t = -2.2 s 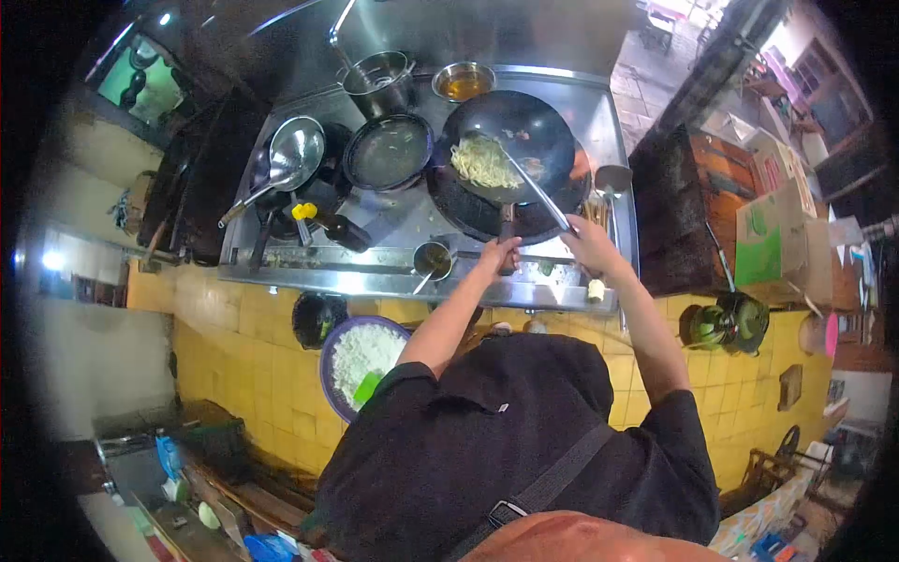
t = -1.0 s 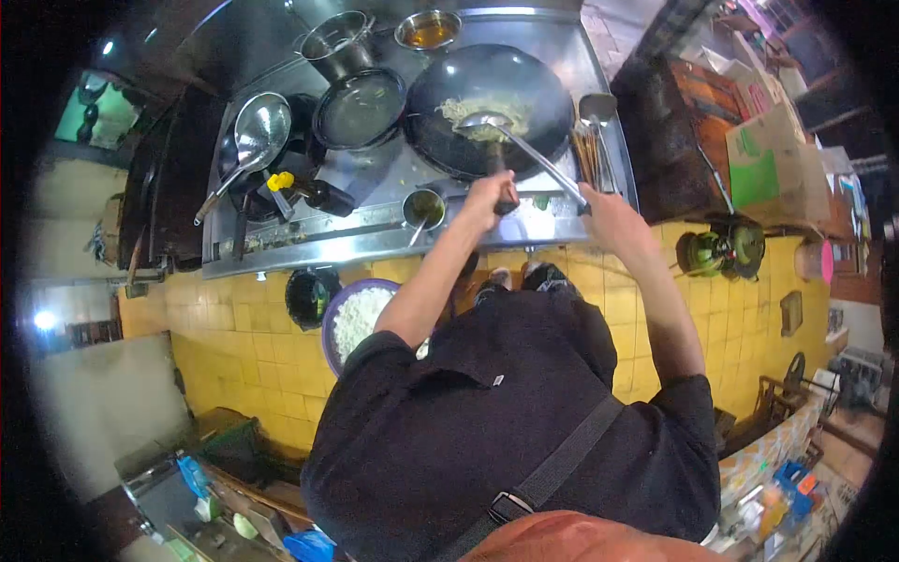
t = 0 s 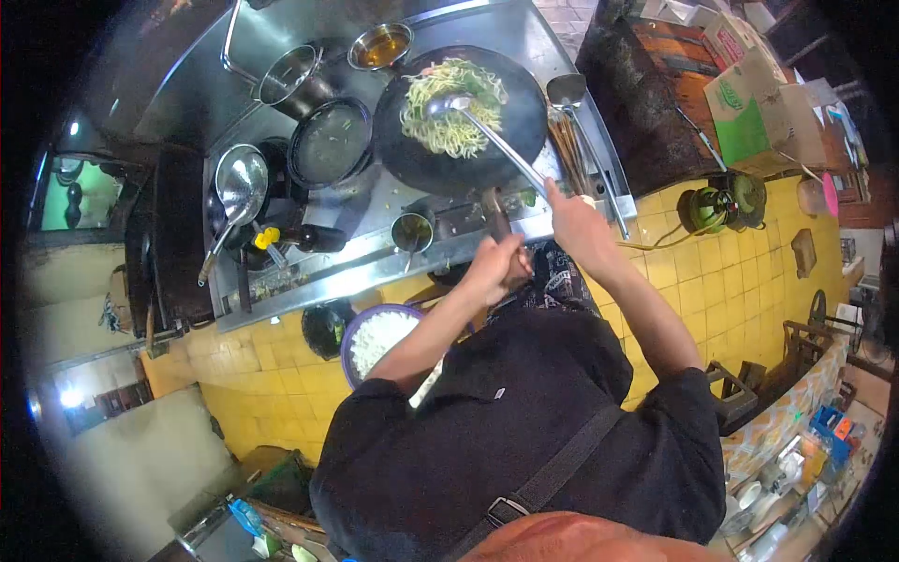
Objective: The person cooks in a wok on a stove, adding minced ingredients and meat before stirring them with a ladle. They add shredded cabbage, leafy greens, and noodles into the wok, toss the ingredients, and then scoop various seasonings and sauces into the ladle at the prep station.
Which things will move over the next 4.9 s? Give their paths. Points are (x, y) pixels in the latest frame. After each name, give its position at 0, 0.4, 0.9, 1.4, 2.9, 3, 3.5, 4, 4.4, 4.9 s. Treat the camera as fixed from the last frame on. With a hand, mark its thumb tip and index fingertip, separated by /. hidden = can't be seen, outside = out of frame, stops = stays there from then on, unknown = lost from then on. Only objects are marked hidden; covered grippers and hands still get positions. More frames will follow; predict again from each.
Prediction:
black wok with wooden handle: (459, 121) (458, 116) (451, 90) (483, 97) hidden hidden hidden hidden hidden hidden
long steel ladle: (494, 140) (498, 126) (496, 116) (650, 214) (716, 497) (717, 496) (716, 506) (711, 513) (704, 523) (706, 519)
stir-fried noodles and vegetables: (452, 108) (450, 101) (446, 99) (479, 104) hidden hidden hidden hidden hidden hidden
left hand: (517, 225)/(516, 234) (514, 221)/(511, 228) (485, 182)/(484, 189) (571, 272)/(565, 270) (700, 494)/(699, 488) (701, 493)/(700, 487) (701, 503)/(701, 497) (700, 508)/(702, 500) stops
right hand: (565, 204)/(559, 188) (572, 195)/(564, 167) (537, 170)/(535, 142) (637, 309)/(650, 285) (675, 539)/(674, 540) (672, 541)/(672, 541) (668, 538)/(669, 534) (681, 550)/(683, 546) (683, 547)/(682, 544) (676, 543)/(676, 542)

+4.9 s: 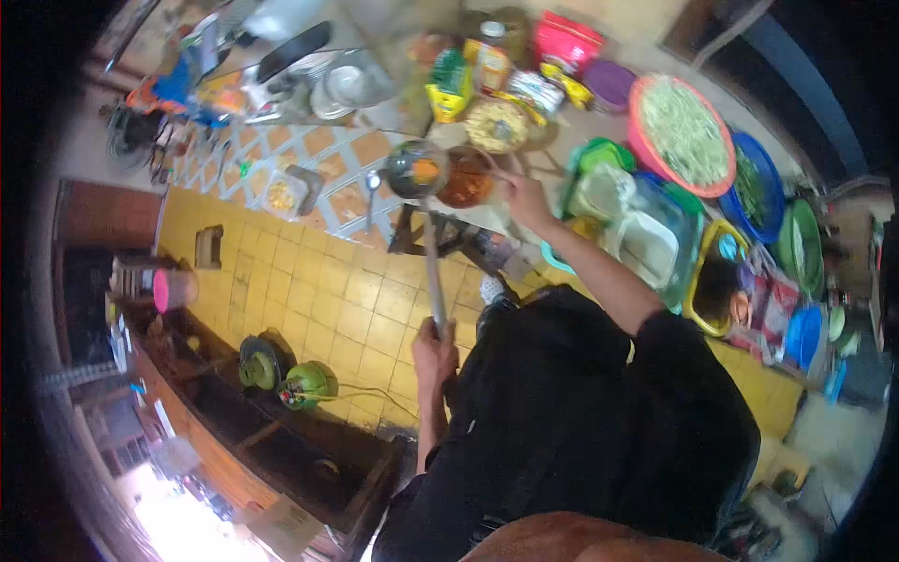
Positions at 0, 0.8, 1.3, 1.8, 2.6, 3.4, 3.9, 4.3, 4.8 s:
long steel ladle: (428, 237) (518, 261) (549, 295) (557, 312) (575, 343) (579, 325) stops
metal spoon for orange paste: (485, 171) (491, 190) stops
small white seasoning spoon: hidden (627, 239) (629, 247) (651, 262) (653, 238) (624, 253) (649, 259) (628, 256) (644, 259)
left hand: (451, 321)/(446, 334) (550, 335)/(547, 347) (583, 369)/(579, 378) (580, 398)/(568, 400) (586, 431)/(569, 428) (589, 422)/(573, 421) (587, 420)/(571, 417) stops
right hand: (502, 184)/(501, 176) (635, 254)/(635, 255) (639, 252)/(638, 250) (670, 259)/(665, 259) (662, 247)/(661, 247) (637, 250)/(635, 246) (671, 257)/(669, 257) (641, 253)/(639, 253) (670, 257)/(666, 254)

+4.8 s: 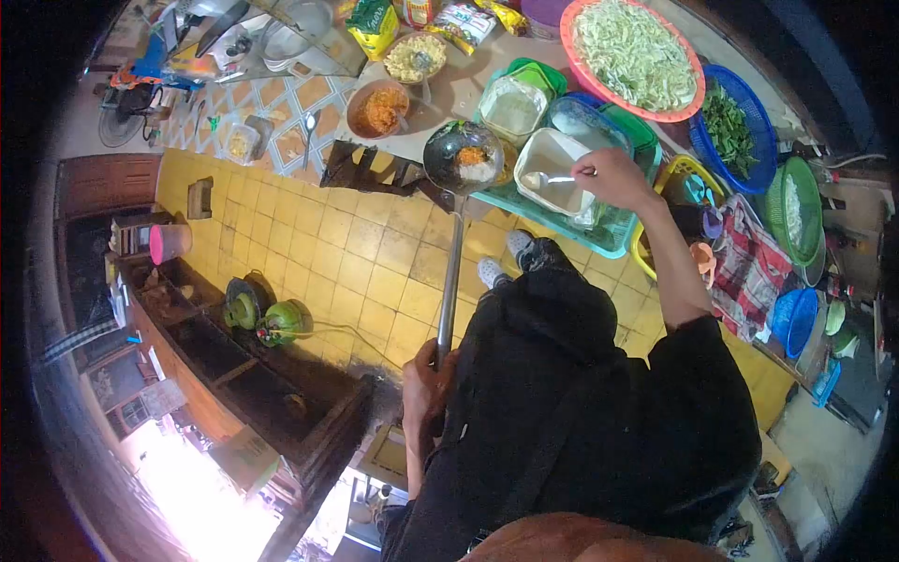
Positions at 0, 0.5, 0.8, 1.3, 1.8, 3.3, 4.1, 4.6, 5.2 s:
long steel ladle: (455, 244) (455, 254) (451, 250) (442, 225) (492, 187) (585, 252) (590, 255) (609, 227) (614, 228)
small white seasoning spoon: (546, 180) (529, 161) (602, 129) (582, 129) (591, 89) hidden hidden hidden hidden
sauce bottle with peach cap: (701, 261) hidden hidden hidden hidden (696, 220) (685, 230) (677, 248) (677, 248)
sauce bottle with purple cap: (711, 225) (711, 225) (711, 225) (711, 225) (711, 225) (711, 225) (711, 225) (711, 225) (741, 213)
left hand: (454, 353)/(445, 350) (457, 365)/(447, 362) (454, 368)/(443, 363) (447, 352)/(438, 348) (475, 321)/(460, 312) (515, 337)/(510, 323) (523, 330)/(513, 318) (539, 311)/(531, 298) (541, 318)/(533, 303)
right hand: (581, 179)/(579, 176) (580, 158)/(577, 155) (620, 130)/(623, 130) (599, 136)/(598, 134) (638, 103)/(636, 103) (692, 252)/(717, 222) (694, 257)/(700, 224) (690, 266)/(701, 262) (723, 221)/(750, 197)

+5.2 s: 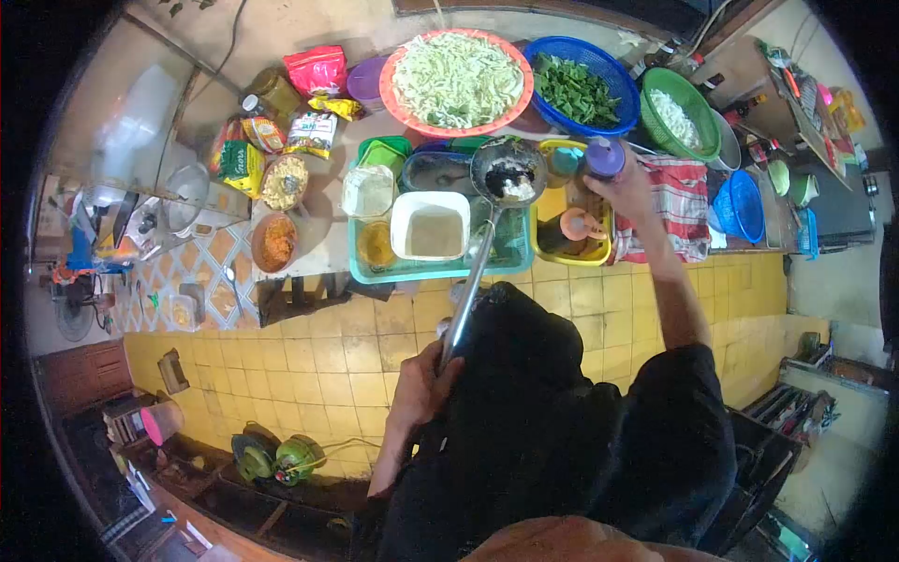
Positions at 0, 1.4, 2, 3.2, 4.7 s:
long steel ladle: (485, 250) (533, 244) (659, 194) (661, 215) (622, 258)
sauce bottle with purple cap: (604, 159) (571, 192) stops
red and white checked cloth: (666, 207) (666, 207) (657, 205) (649, 207) (638, 201)
left hand: (460, 360)/(450, 350) (510, 359)/(504, 356) (651, 284)/(645, 283) (659, 300)/(652, 295) (625, 363)/(611, 355)
right hand: (590, 178)/(604, 139) (663, 201)/(674, 197) (705, 244)/(705, 244) (670, 243)/(677, 222) (669, 228)/(669, 229)

